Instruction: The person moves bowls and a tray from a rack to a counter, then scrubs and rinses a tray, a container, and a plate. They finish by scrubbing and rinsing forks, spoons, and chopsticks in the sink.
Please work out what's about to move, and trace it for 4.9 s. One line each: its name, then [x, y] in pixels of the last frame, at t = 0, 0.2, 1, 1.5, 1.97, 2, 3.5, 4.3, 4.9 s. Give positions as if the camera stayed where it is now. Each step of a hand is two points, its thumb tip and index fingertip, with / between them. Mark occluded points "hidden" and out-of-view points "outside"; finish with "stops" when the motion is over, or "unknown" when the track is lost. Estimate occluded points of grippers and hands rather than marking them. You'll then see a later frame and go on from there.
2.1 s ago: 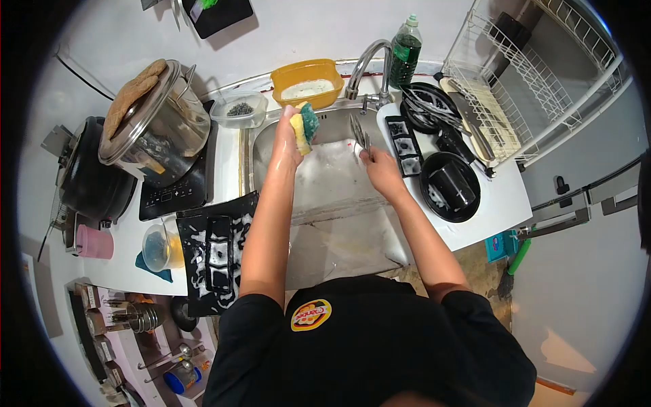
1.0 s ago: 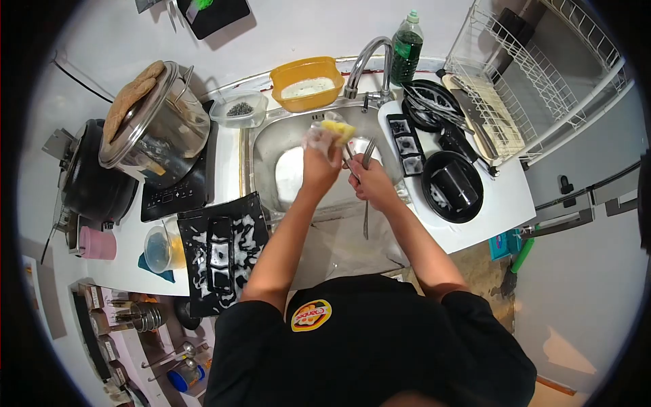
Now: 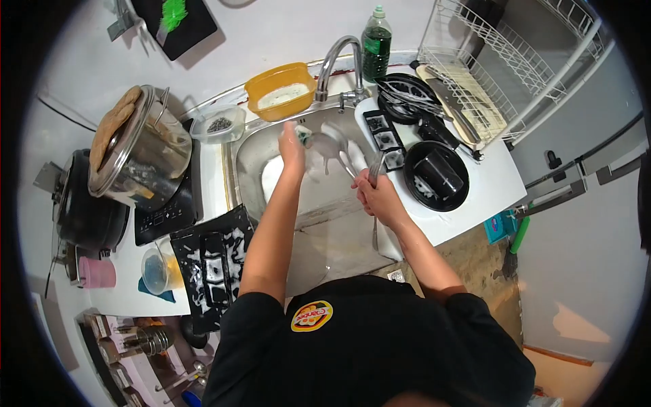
yellow and green sponge: [302, 134] [359, 159] [432, 128] [426, 118] [373, 127] [374, 124] [264, 80] [273, 99] [273, 99]
metal spoons: [339, 155] [349, 133] [409, 104] [416, 96] stops
metal fork: [374, 197] [374, 191] [448, 208] [476, 192] [378, 129] [374, 129] [418, 97] stops
left hand: [292, 121]/[306, 130] [359, 135]/[369, 141] [426, 111]/[431, 112] [430, 100]/[430, 103] [362, 105]/[380, 108] [365, 109]/[383, 114] [275, 72]/[271, 77] [356, 177]/[357, 163] [330, 176]/[341, 151]
right hand: [359, 179]/[357, 190] [366, 162]/[360, 173] [448, 196]/[442, 171] [475, 173]/[463, 165] [389, 146]/[387, 144] [385, 143]/[383, 139] [407, 99]/[407, 99] [409, 108]/[407, 101] [362, 174]/[357, 169]

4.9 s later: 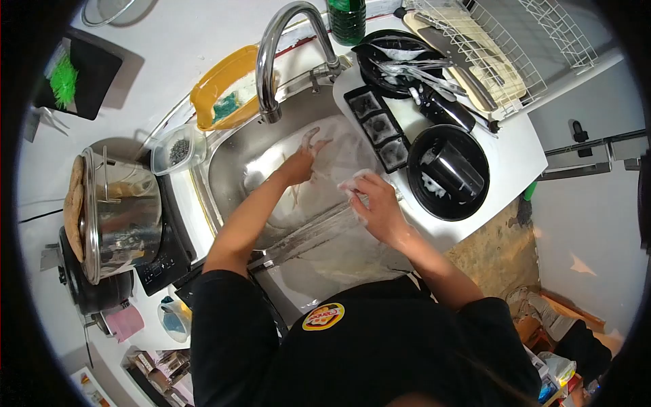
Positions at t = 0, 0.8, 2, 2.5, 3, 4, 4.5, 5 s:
bunch of wooden chopsticks: [297, 185] [312, 164] [318, 159] [324, 210] [313, 169] [299, 154] [338, 158] [349, 134]
left hand: [319, 177]/[326, 143] [314, 175]/[309, 164] [334, 150]/[334, 154] [331, 205]/[329, 207] [328, 167]/[320, 167] [304, 107]/[302, 120] [333, 120]/[336, 119] [311, 183]/[312, 174]
right hand: [355, 195]/[347, 188] [365, 186]/[355, 177] [327, 140]/[323, 135] [342, 151]/[344, 145] [346, 149]/[348, 140] [342, 149]/[346, 141] [328, 136]/[332, 128] [337, 137]/[340, 136]

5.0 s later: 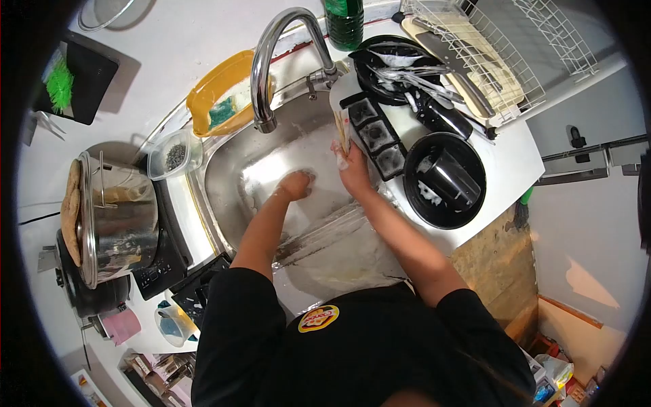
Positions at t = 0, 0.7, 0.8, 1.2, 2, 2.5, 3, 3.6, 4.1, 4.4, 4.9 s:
bunch of wooden chopsticks: [345, 144] [335, 150] [335, 150] [340, 165] [349, 151] [344, 154] [341, 151] [317, 160] [219, 176] [122, 151] [245, 187]
left hand: [307, 189]/[308, 180] [303, 184]/[303, 180] [314, 173]/[316, 172] [335, 168]/[332, 169] [337, 153]/[338, 147] [302, 185]/[304, 178] [315, 188]/[309, 181] [325, 147]/[322, 146] [215, 128]/[225, 148] [109, 109]/[127, 133] [215, 162]/[226, 177]
right hand: [333, 144]/[336, 143] [324, 154]/[329, 152] [324, 155]/[330, 153] [333, 141]/[326, 152] [327, 151]/[332, 151] [323, 151]/[331, 157] [320, 155]/[331, 163] [336, 138]/[305, 141] [321, 210]/[307, 196] [376, 239]/[360, 219] [402, 276]/[390, 253]

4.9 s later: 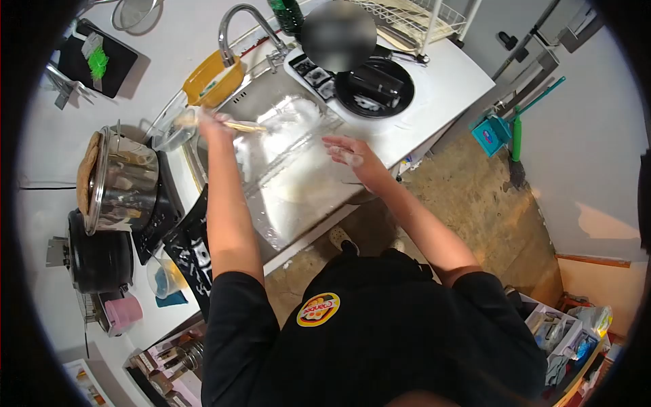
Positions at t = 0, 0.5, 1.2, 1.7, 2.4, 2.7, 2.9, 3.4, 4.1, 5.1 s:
bunch of wooden chopsticks: [222, 123] [404, 227] hidden hidden hidden hidden hidden hidden hidden hidden
left hand: [201, 105]/[207, 114] [383, 193]/[391, 214] [381, 179]/[385, 172] [262, 84]/[261, 78] [275, 95]/[278, 91] [226, 114]/[222, 119] [234, 119]/[232, 124] [256, 75]/[264, 79] [272, 90]/[274, 94] [275, 187]/[252, 168]
right hand: [339, 149]/[329, 140] [488, 204]/[481, 199] [499, 219]/[492, 216] [465, 134]/[455, 128] [303, 84]/[293, 85] [251, 80]/[247, 86] [223, 88]/[227, 98] [256, 55]/[259, 62] [329, 176]/[336, 131] [234, 84]/[240, 88]

